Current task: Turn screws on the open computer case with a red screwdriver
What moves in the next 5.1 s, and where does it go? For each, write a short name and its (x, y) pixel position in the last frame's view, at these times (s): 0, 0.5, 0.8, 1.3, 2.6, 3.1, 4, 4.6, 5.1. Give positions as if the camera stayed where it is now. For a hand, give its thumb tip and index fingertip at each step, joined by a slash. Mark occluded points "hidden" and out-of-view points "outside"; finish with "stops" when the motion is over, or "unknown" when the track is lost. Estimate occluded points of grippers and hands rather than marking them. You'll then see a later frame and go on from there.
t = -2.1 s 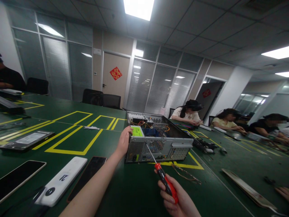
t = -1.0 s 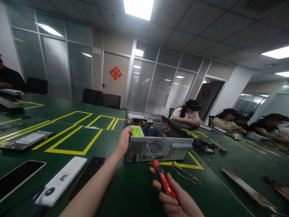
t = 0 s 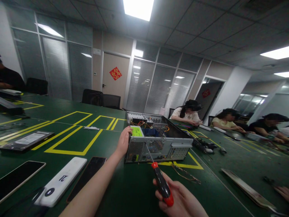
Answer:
red and black screwdriver: (157, 171) (165, 165) (162, 165) (162, 166) (139, 182) (140, 181) (136, 185) (140, 181) (138, 184)
right hand: (168, 179)/(158, 170) (168, 175)/(171, 170) (164, 180)/(167, 167) (169, 178)/(167, 165) (147, 196)/(140, 186) (147, 196)/(141, 186) (139, 203)/(134, 191) (145, 196)/(142, 180) (142, 198)/(141, 179)

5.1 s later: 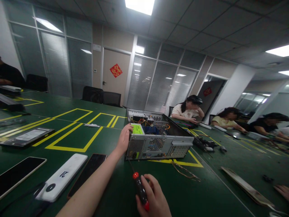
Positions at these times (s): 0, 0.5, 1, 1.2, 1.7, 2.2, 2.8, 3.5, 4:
red and black screwdriver: (138, 181) (138, 180) (139, 180) (137, 181) (139, 181) (160, 169) (160, 168) (164, 163) (156, 170)
right hand: (141, 195)/(141, 176) (141, 196)/(141, 174) (143, 194)/(141, 174) (141, 197)/(137, 179) (144, 198)/(137, 184) (164, 184)/(163, 174) (164, 182)/(163, 172) (170, 170)/(167, 166) (161, 171)/(153, 177)

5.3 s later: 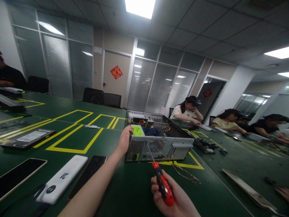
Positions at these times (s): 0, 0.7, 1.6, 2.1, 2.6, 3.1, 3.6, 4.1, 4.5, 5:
red and black screwdriver: (158, 171) (155, 170) (157, 171) (139, 188) (139, 188) (139, 187) (133, 188) (134, 186) stops
right hand: (161, 171)/(155, 178) (158, 170)/(151, 174) (162, 170)/(156, 177) (141, 185)/(135, 197) (141, 184)/(136, 195) (141, 182)/(136, 195) (136, 187)/(126, 197) (137, 185)/(128, 193) (136, 184)/(129, 196) (139, 184)/(130, 194)

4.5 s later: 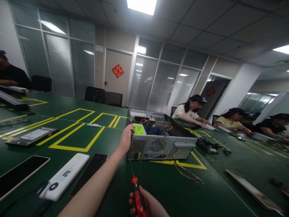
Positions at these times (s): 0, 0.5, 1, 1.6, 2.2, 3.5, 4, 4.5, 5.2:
red and black screwdriver: (136, 186) (137, 185) (138, 184) (137, 186) (139, 183) (145, 171) (138, 168) (141, 169) (146, 168)
right hand: (137, 183)/(131, 195) (140, 183)/(131, 192) (140, 181)/(133, 189) (139, 183)/(131, 190) (141, 180)/(133, 187) (148, 169)/(140, 174) (148, 188)/(134, 171) (152, 173)/(137, 173) (153, 176)/(145, 176)

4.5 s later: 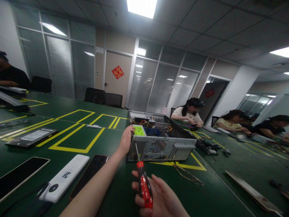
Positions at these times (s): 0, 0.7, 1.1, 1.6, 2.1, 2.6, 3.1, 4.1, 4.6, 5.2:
red and black screwdriver: (141, 170) (146, 169) (145, 170) (155, 186) (155, 186) (155, 186) (154, 187) (151, 184) (149, 187) (155, 185)
right hand: (152, 175)/(137, 174) (153, 177)/(145, 178) (154, 178)/(144, 171) (165, 192)/(160, 195) (162, 191)/(158, 194) (162, 191)/(160, 201) (159, 191)/(155, 191) (156, 190)/(151, 193) (159, 202)/(148, 188) (153, 197)/(155, 192)

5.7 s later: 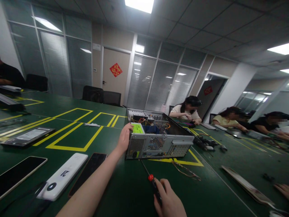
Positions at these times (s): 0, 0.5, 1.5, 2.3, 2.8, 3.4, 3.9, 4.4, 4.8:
red and black screwdriver: (153, 182) (155, 175) (151, 165) (147, 163) (150, 160) (139, 169) (142, 167) stops
right hand: (156, 196)/(152, 179) (159, 190)/(155, 175) (156, 179)/(153, 165) (151, 175)/(146, 165) (153, 165)/(151, 157) (143, 168)/(133, 174) (143, 168)/(134, 173) (145, 165)/(135, 169) (146, 164)/(140, 173)

